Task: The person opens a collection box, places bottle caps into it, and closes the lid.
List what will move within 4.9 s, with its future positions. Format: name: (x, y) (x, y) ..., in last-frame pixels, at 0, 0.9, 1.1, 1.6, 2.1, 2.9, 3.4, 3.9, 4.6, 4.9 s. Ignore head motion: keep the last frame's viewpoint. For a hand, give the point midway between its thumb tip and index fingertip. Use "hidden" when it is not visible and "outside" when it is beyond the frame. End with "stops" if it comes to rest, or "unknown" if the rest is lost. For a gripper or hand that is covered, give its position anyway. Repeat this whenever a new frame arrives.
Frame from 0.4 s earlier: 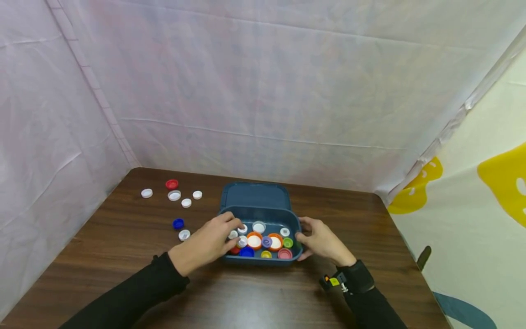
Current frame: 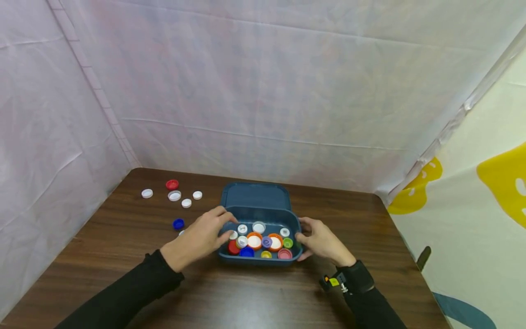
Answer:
white bottle cap: (147, 193) (147, 193) (147, 193) (147, 193) (152, 194) (160, 196) (186, 194) (218, 206) (231, 227) (231, 227)
left hand: (233, 228) (178, 196) (166, 194) (150, 194) (150, 199) (157, 201) (184, 200) (215, 213) (226, 223) (219, 215)

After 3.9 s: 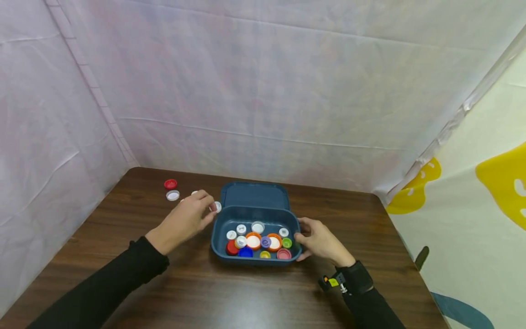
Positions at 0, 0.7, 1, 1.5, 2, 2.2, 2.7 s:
white bottle cap: (216, 207) (230, 227) stops
left hand: (214, 213) (225, 224) (218, 215) (197, 198) (181, 195) stops

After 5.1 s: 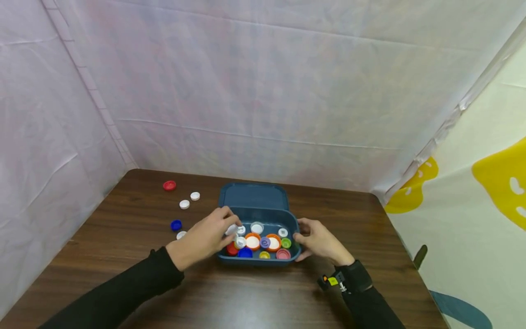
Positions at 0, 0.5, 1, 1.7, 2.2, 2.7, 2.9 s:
left hand: (236, 232) (233, 225) (218, 206) (194, 187) (184, 186) (177, 185) (175, 186)

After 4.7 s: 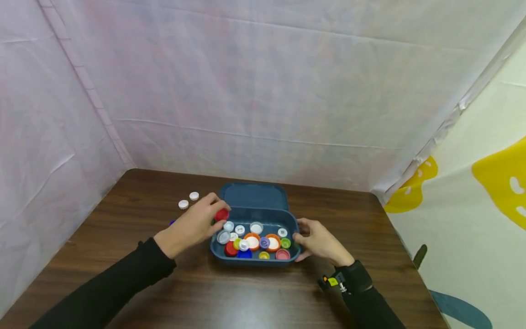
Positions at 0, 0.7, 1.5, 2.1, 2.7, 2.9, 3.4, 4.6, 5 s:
red bottle cap: (221, 215) (239, 232) stops
white bottle cap: (183, 204) (183, 204) (183, 204) (183, 204) (184, 204) (184, 205) (183, 204) (233, 222) (244, 242)
left hand: (226, 219) (236, 231) (211, 207) (189, 203) (187, 205) (185, 205) (184, 205) (237, 227) (242, 230)

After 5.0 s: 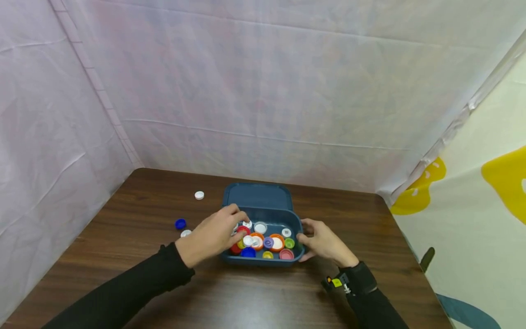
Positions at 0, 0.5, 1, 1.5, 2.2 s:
left hand: (246, 229) (230, 209) (211, 197) (200, 196) (202, 196)

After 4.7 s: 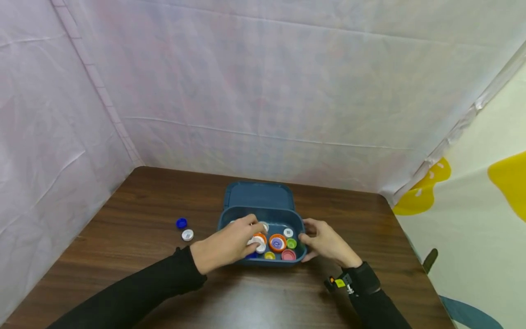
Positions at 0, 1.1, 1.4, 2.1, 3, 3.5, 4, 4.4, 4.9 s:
blue bottle cap: (182, 223) (182, 223) (182, 223) (182, 223) (181, 223) (196, 216) (219, 218) (237, 226) (248, 241)
left hand: (261, 239) (221, 215) (207, 210) (184, 223) (185, 225) (200, 219) (223, 222) (239, 231) (251, 240)

